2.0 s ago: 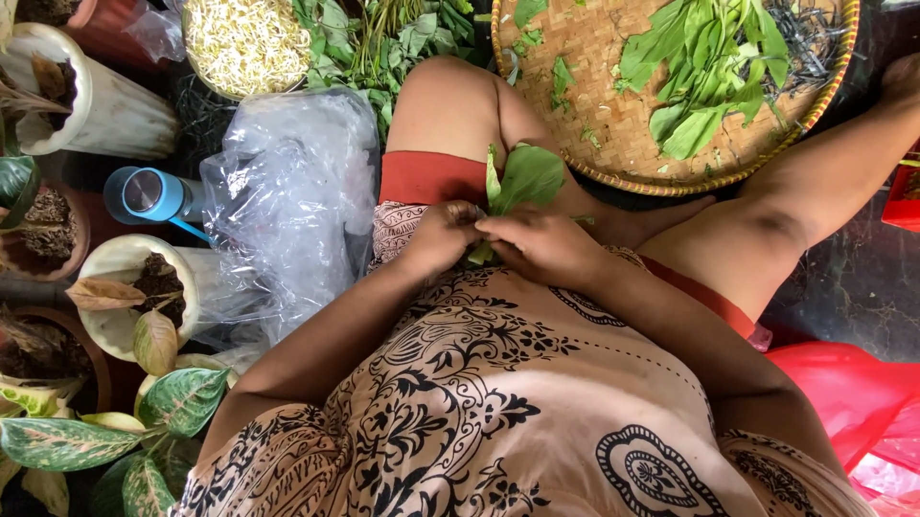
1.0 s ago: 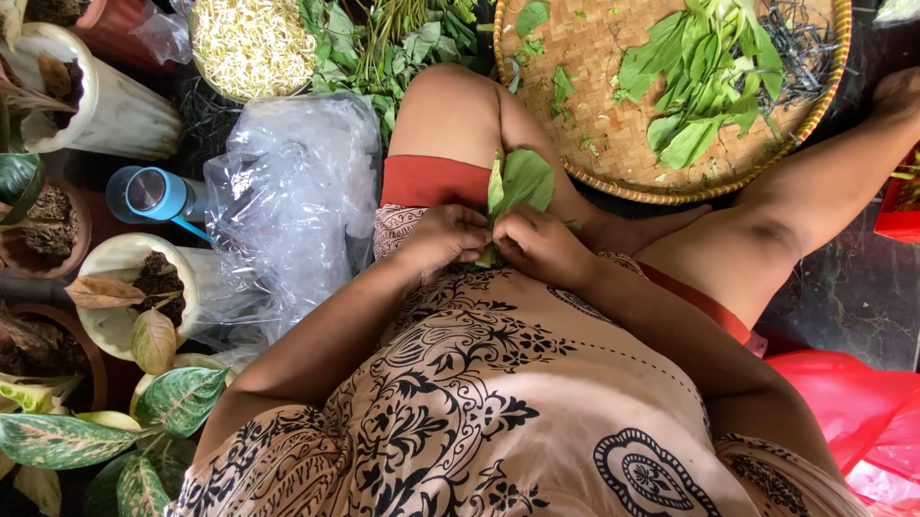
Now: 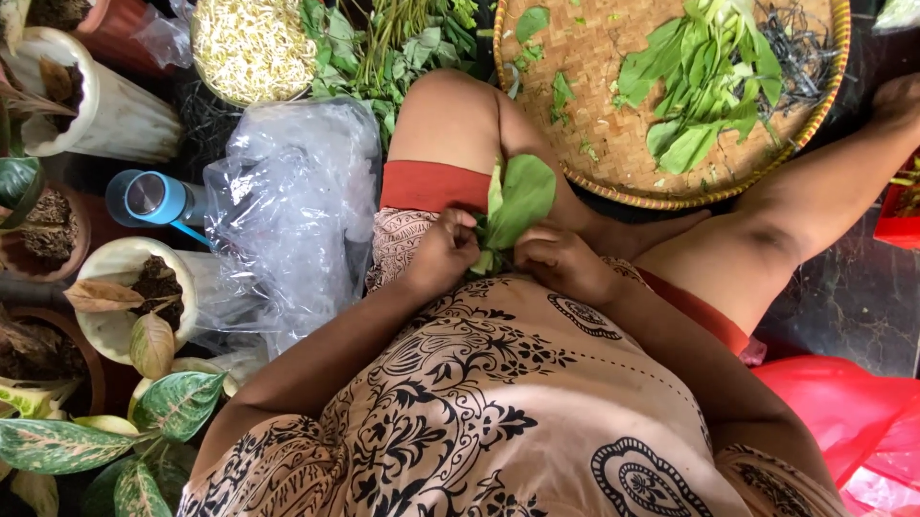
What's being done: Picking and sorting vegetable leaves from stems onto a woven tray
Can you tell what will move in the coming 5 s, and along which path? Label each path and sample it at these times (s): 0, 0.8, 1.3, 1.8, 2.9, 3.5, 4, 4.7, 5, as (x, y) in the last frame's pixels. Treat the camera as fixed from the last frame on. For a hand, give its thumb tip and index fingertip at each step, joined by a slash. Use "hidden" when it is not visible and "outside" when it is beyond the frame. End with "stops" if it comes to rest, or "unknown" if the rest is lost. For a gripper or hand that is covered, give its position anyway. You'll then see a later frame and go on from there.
small bundle of broad green leaves: (512, 204) (646, 152) hidden hidden hidden hidden hidden hidden hidden
bunch of long green leaves with pale stems: hidden hidden (688, 64) (647, 81) (637, 79) (636, 99) (634, 135) (621, 41) (609, 27)
left hand: (472, 246)/(472, 222) (593, 160)/(584, 139) (567, 75)/(562, 67) (599, 120)/(593, 122) (630, 95)/(633, 82) (616, 102)/(627, 95) (615, 129)/(613, 140) (616, 105)/(630, 120) (607, 94)/(619, 106)
right hand: (516, 261)/(516, 266) (651, 188)/(658, 185) outside (651, 56)/(696, 57) (633, 99)/(646, 87) (635, 99)/(649, 80) (627, 138)/(638, 113) (599, 129)/(592, 124) (607, 119)/(621, 110)

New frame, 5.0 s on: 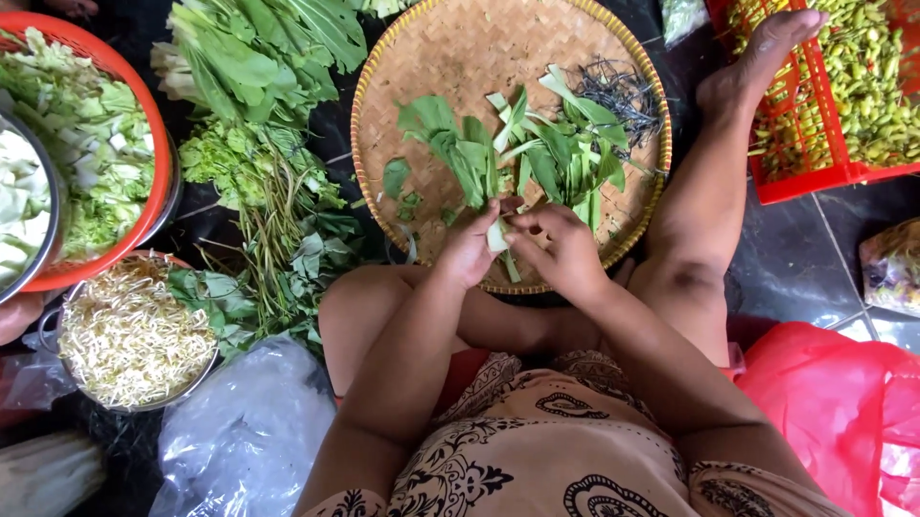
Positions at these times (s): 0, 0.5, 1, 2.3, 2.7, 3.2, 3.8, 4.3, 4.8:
bunch of long green leaves with pale stems: (466, 165) (481, 171) (461, 164) (418, 177) (432, 179) (451, 166) (444, 175) (467, 174) (512, 180)
left hand: (494, 199)/(509, 200) (500, 199)/(514, 205) (493, 197)/(482, 194) (435, 169)/(448, 191) (464, 185)/(468, 197) (476, 194)/(475, 202) (478, 189)/(475, 208) (486, 189)/(494, 213) (527, 214)/(519, 229)
right hand: (508, 234)/(516, 219) (530, 211)/(533, 200) (511, 213)/(511, 201) (532, 262)/(532, 258) (529, 204)/(538, 195) (485, 241)/(474, 223) (545, 194)/(540, 196) (501, 208)/(496, 206) (506, 198)/(511, 223)

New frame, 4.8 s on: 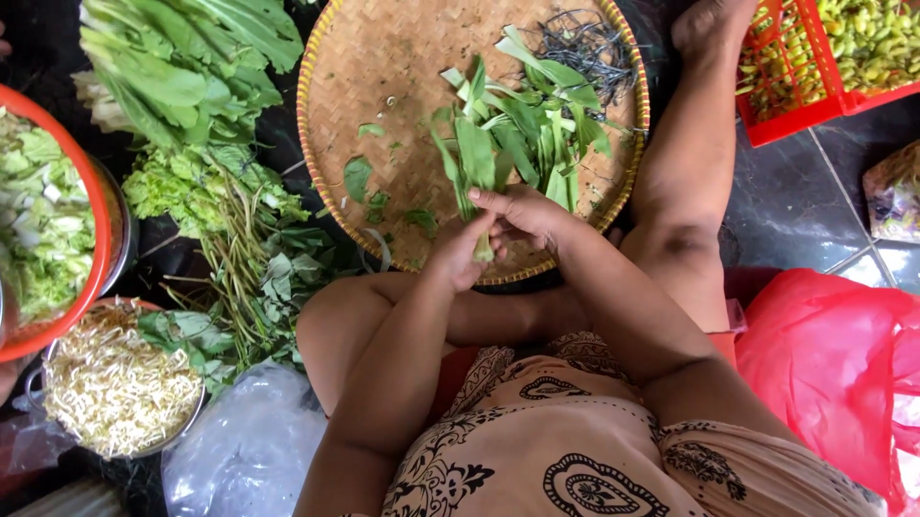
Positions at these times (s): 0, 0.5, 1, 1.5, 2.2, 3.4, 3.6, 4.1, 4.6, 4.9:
bunch of long green leaves with pale stems: (473, 172) (498, 161) (466, 161) (442, 141) (497, 172) (477, 229) (468, 255) (469, 259) (522, 260) (516, 265)
thin grey tie strip: hidden hidden hidden (602, 18) hidden (550, 301) (521, 301) (520, 313) (487, 352) (508, 356)
left hand: (496, 204)/(491, 220) (509, 228)/(510, 239) (477, 211)/(486, 215) (463, 196)/(471, 208) (535, 247)/(542, 244) (497, 294)/(481, 286) (495, 297)/(501, 301) (499, 303)/(499, 305) (517, 321)/(512, 331) (513, 323)/(509, 318)
right hand: (470, 192)/(483, 214) (477, 168)/(480, 190) (605, 36)/(601, 32) (614, 1)/(615, 2) (535, 218)/(531, 205) (537, 316)/(533, 302) (538, 309)/(523, 280) (515, 298)/(514, 295) (504, 346)/(495, 345) (501, 336)/(494, 339)

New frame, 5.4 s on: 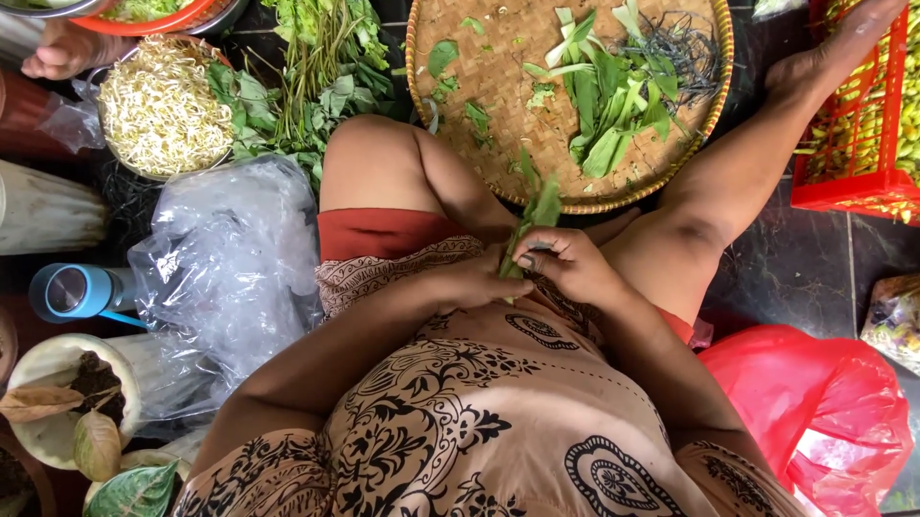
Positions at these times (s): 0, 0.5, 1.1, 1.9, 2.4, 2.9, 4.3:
bunch of long green leaves with pale stems: (532, 223) (507, 231) (495, 231) (463, 225) stops
thin grey tie strip: (532, 254) (518, 271) (513, 281) (484, 248) (482, 271) (477, 269) (464, 263)
left hand: (537, 282)/(518, 261) (515, 309)/(500, 271) (502, 287)/(508, 291) (492, 281)/(492, 281) (495, 272)/(491, 279) (493, 276)/(495, 273) (472, 268)/(476, 264)
right hand: (521, 260)/(516, 258) (505, 282)/(500, 276) (512, 269)/(516, 266) (491, 264)/(495, 261) (496, 295)/(495, 295) (490, 284)/(495, 277) (497, 269)/(489, 260)

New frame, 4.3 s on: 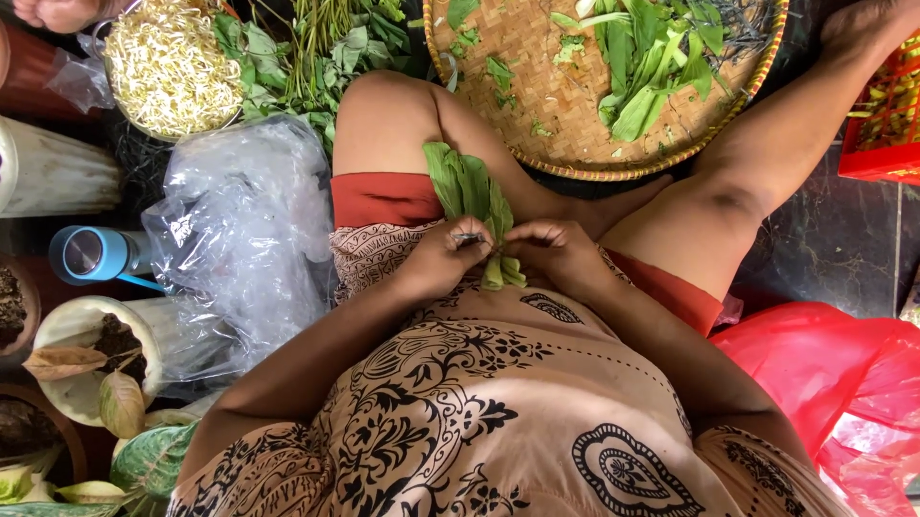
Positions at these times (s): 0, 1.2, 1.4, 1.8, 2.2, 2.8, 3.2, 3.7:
bunch of long green leaves with pale stems: (474, 201) (467, 201) (471, 201) (477, 196) (477, 193) (490, 198) (495, 195) (503, 202)
right hand: (511, 248)/(503, 238) (492, 264)/(497, 248) (501, 261)/(503, 244) (497, 248)/(502, 252) (501, 253)/(494, 240) (518, 245)/(521, 249) (510, 244)/(512, 247) (528, 236)/(518, 246)

